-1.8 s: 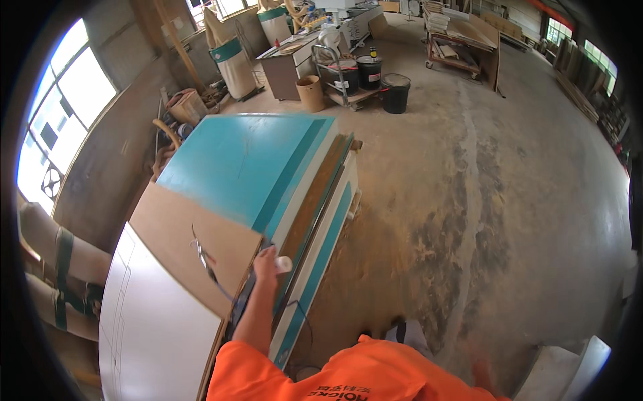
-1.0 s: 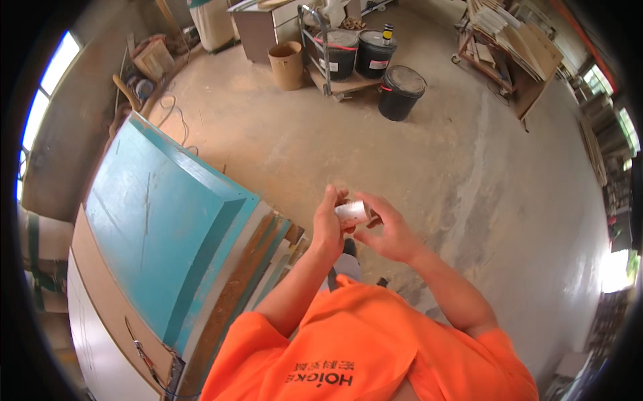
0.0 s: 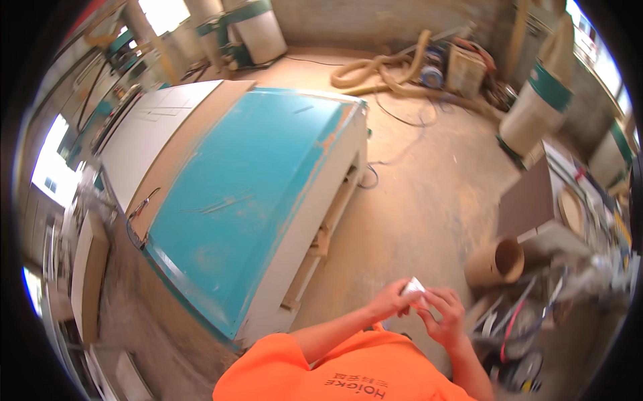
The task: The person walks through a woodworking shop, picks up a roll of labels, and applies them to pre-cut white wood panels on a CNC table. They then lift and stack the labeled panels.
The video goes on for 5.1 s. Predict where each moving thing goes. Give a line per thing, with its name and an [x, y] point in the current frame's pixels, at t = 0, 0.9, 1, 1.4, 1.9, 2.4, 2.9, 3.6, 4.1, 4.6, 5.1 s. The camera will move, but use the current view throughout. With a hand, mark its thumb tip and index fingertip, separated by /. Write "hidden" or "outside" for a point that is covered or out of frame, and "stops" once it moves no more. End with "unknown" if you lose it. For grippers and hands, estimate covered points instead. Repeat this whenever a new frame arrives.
roll of white labels: [413, 289] [428, 90] [419, 82] [375, 50] [308, 59] [259, 67] [251, 70] [226, 63] [218, 64] [194, 79] [177, 85]
white printed label: hidden hidden hidden [392, 44] [291, 32] [225, 60] [202, 103] [195, 103] stops
left hand: [421, 295]/[419, 293] [437, 89]/[432, 90] [427, 83]/[423, 84] [379, 49]/[375, 53] [310, 57]/[308, 60] [260, 65]/[258, 70] [250, 67]/[252, 74] [225, 62]/[225, 66] [218, 64]/[219, 69] [195, 78]/[194, 82] [178, 83]/[176, 86]
right hand: [423, 313]/[427, 297] [439, 88]/[438, 87] [428, 79]/[429, 78] [398, 45]/[400, 46] [293, 34]/[295, 35] [225, 64]/[226, 66] [200, 110]/[200, 110] [200, 105]/[195, 109] [216, 62]/[214, 62] [192, 77]/[192, 79] [172, 83]/[168, 83]

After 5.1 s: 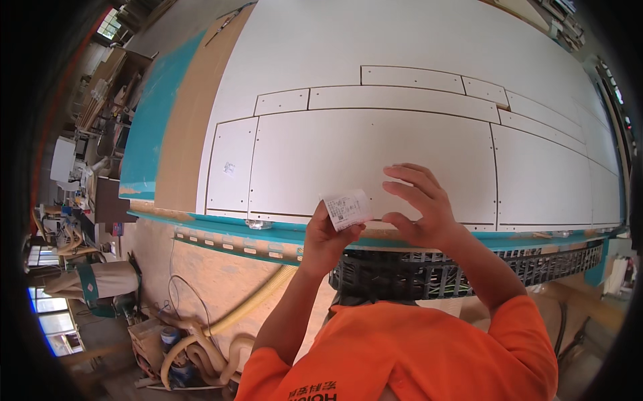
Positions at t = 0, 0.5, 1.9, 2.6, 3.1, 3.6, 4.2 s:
roll of white labels: [348, 210] [326, 191] [406, 209] [425, 176] [411, 176] [417, 176] [419, 176]
white printed label: hidden hidden hidden [519, 113] [491, 84] [476, 85] hidden
left hand: [357, 226]/[351, 202] [338, 213]/[329, 180] [410, 228]/[412, 208] [429, 192]/[423, 179] [419, 188]/[411, 180] [425, 188]/[416, 180] [427, 188]/[417, 180]
right hand: [390, 214]/[388, 187] [354, 202]/[351, 183] [426, 224]/[430, 218] [521, 120]/[520, 119] [491, 86]/[491, 84] [476, 94]/[476, 92] [469, 100]/[473, 87]

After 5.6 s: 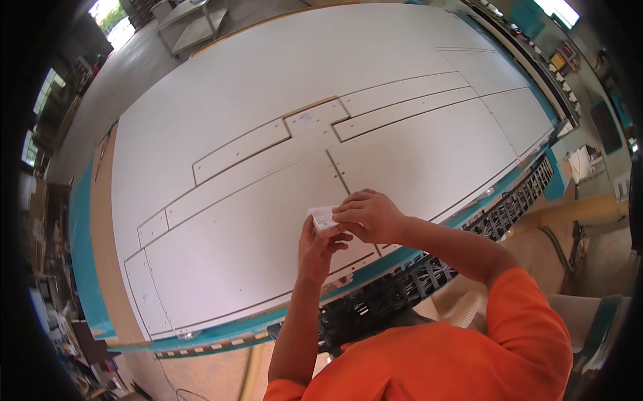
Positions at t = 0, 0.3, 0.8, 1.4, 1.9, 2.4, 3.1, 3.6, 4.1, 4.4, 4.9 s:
roll of white labels: [323, 219] [372, 207] [381, 200] [379, 190] [391, 192] [352, 243] [204, 301] [185, 296] [192, 289] stops
white printed label: hidden [394, 198] [404, 79] [398, 91] stops
white printed label: hidden hidden hidden hidden hidden hidden hidden [173, 297] [155, 229] [157, 221] [163, 226]
left hand: [324, 228]/[329, 214] [388, 217]/[379, 204] [387, 211]/[376, 204] [384, 197]/[371, 189] [389, 193]/[385, 190] [362, 244]/[354, 238] [215, 306]/[204, 292] [196, 302]/[184, 288] [201, 298]/[190, 288] [200, 299]/[192, 293] [200, 300]/[192, 293]
right hand: [345, 228]/[339, 220] [393, 198]/[388, 195] [407, 83]/[407, 81] [396, 114]/[394, 93] [414, 197]/[409, 181] [371, 234]/[365, 231] [206, 295]/[195, 292] [185, 288]/[182, 287] [154, 220]/[158, 219] [155, 216]/[157, 216] [166, 228]/[163, 218]

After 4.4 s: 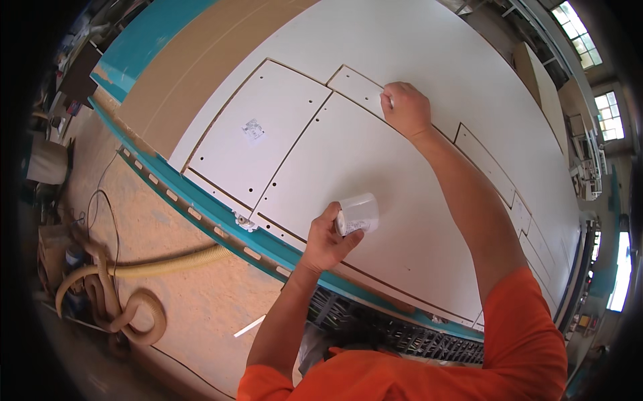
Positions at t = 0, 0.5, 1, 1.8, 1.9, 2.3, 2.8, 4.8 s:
roll of white labels: [358, 215] [358, 216] [351, 206] [389, 238] [397, 241] [396, 236] [390, 231] [487, 289]
white printed label: [387, 101] [374, 108] [383, 100] stops
white printed label: hidden hidden hidden hidden [418, 243] [465, 161] [492, 193] [493, 197]
left hand: [361, 233]/[355, 215] [361, 234]/[355, 215] [355, 223]/[352, 204] [400, 246]/[391, 233] [406, 250]/[398, 237] [394, 250]/[388, 237] [388, 245]/[384, 236] [486, 297]/[484, 287]
right hand: [387, 94]/[393, 99] [372, 112]/[379, 102] [371, 133]/[377, 116] [406, 248]/[405, 237] [417, 246]/[415, 237] [467, 164]/[466, 162] [484, 199]/[487, 195] [536, 267]/[535, 267]

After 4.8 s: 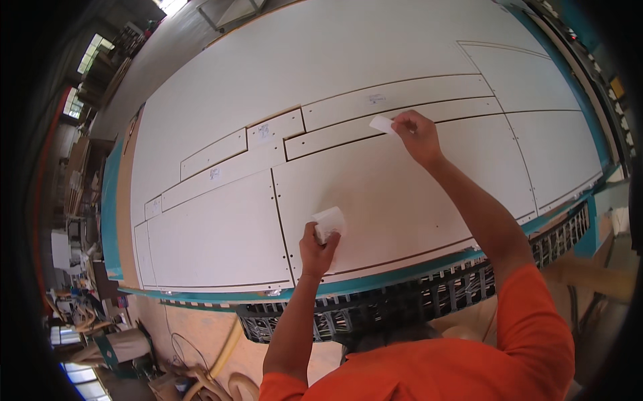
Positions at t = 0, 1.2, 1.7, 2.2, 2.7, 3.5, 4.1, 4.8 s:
roll of white labels: [329, 225] [322, 224] [323, 223] [312, 218] [325, 235] [423, 185] [425, 207] [410, 191]
white printed label: [383, 124] [362, 125] stops
white printed label: hidden hidden hidden hidden hidden [510, 110] [501, 82] [505, 76]
left hand: [336, 234]/[322, 226] [331, 232]/[317, 230] [333, 231]/[318, 226] [317, 222]/[314, 218] [314, 227]/[326, 228] [428, 196]/[418, 190] [431, 216]/[419, 200] [411, 189]/[412, 188]
right hand: [395, 125]/[397, 124] [376, 125]/[377, 125] [364, 158]/[359, 130] [375, 155]/[376, 126] [343, 248]/[331, 235] [511, 116]/[509, 117] [496, 89]/[500, 78] [453, 191]/[453, 177]

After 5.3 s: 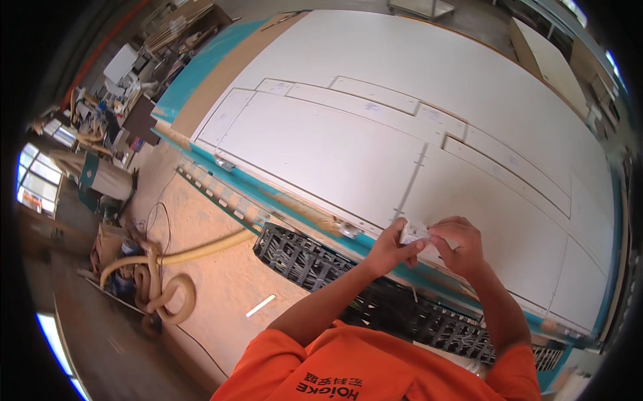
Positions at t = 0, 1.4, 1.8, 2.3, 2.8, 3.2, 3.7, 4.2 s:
roll of white labels: [414, 234] [292, 214] [364, 232] [385, 258] [377, 259] [404, 251] [486, 280] [528, 303]
white printed label: [420, 232] [334, 162] stops
white printed label: hidden hidden hidden [402, 264] [449, 239] [477, 222] stops
left hand: [423, 242]/[416, 235] [292, 209]/[300, 214] [370, 238]/[371, 233] [396, 275]/[396, 259] [376, 268]/[382, 256] [405, 246]/[407, 251] [489, 291]/[486, 282] [527, 307]/[525, 299]
right hand: [432, 242]/[434, 232] [322, 227]/[322, 204] [379, 247]/[380, 239] [413, 255]/[412, 251] [455, 232]/[476, 213] [434, 276]/[445, 258] [490, 298]/[496, 292] [537, 306]/[536, 301]

